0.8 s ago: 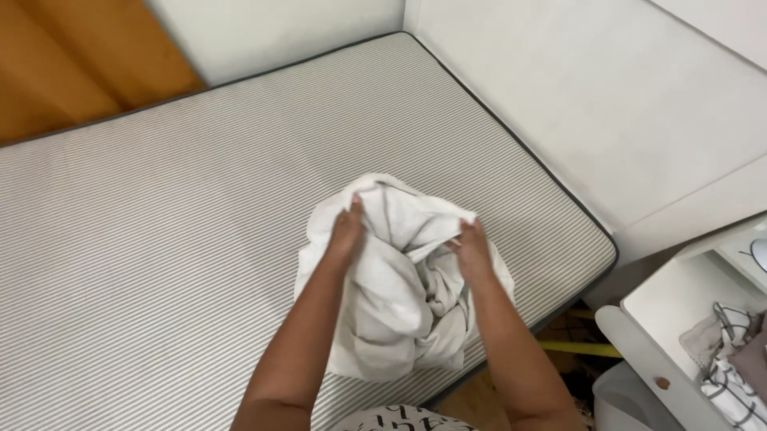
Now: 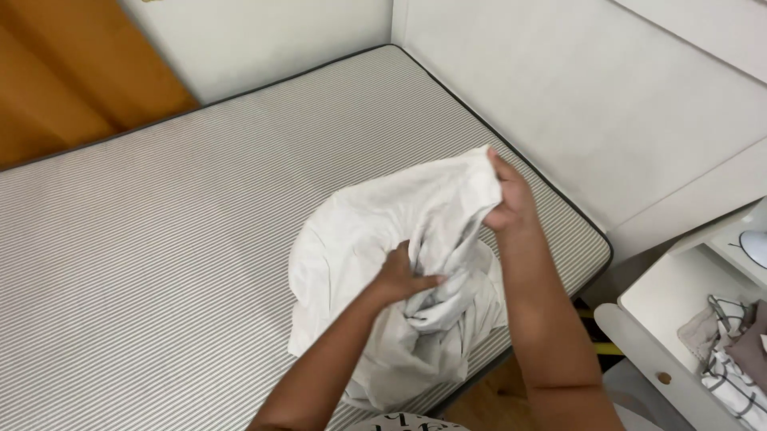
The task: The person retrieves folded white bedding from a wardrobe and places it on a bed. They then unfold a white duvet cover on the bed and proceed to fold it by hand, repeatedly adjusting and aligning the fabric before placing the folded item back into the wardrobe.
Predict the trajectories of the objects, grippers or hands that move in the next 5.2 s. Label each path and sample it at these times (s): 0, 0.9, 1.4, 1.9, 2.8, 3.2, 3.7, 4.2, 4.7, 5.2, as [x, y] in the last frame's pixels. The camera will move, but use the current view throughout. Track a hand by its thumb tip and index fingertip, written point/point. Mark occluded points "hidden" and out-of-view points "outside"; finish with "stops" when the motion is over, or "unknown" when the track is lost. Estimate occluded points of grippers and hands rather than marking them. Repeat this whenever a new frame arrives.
white duvet cover: [398, 273] [396, 266] [388, 293] [395, 296] [394, 292] [399, 275] [396, 279] [402, 285] [401, 284] [395, 278]
left hand: [437, 279]/[411, 243] [312, 174]/[313, 173] [420, 273]/[402, 247] [350, 235]/[355, 229] [391, 247]/[347, 221] [393, 245]/[397, 240] [357, 213]/[380, 201] [353, 226]/[365, 246] [368, 205]/[385, 206] [309, 203]/[335, 196]
right hand: [489, 150]/[464, 154] [494, 193]/[494, 183] [422, 206]/[414, 191] [422, 253]/[419, 256] [443, 229]/[438, 217] [472, 188]/[484, 162] [405, 276]/[405, 268] [449, 227]/[454, 212] [461, 226]/[459, 232] [468, 185]/[458, 186]

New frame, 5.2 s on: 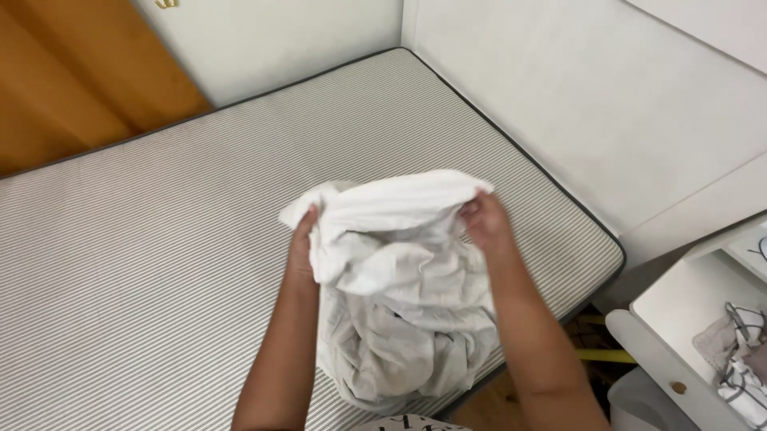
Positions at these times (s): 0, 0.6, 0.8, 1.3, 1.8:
white duvet cover: [401, 281] [398, 281] [404, 272] [391, 267] [398, 274]
left hand: [316, 206]/[343, 200] [421, 252]/[412, 225] [388, 202]/[399, 198] [333, 180]/[365, 164] [300, 184]/[328, 164]
right hand: [476, 189]/[466, 189] [479, 164]/[471, 167] [443, 200]/[458, 168] [420, 257]/[426, 232] [476, 243]/[478, 252]

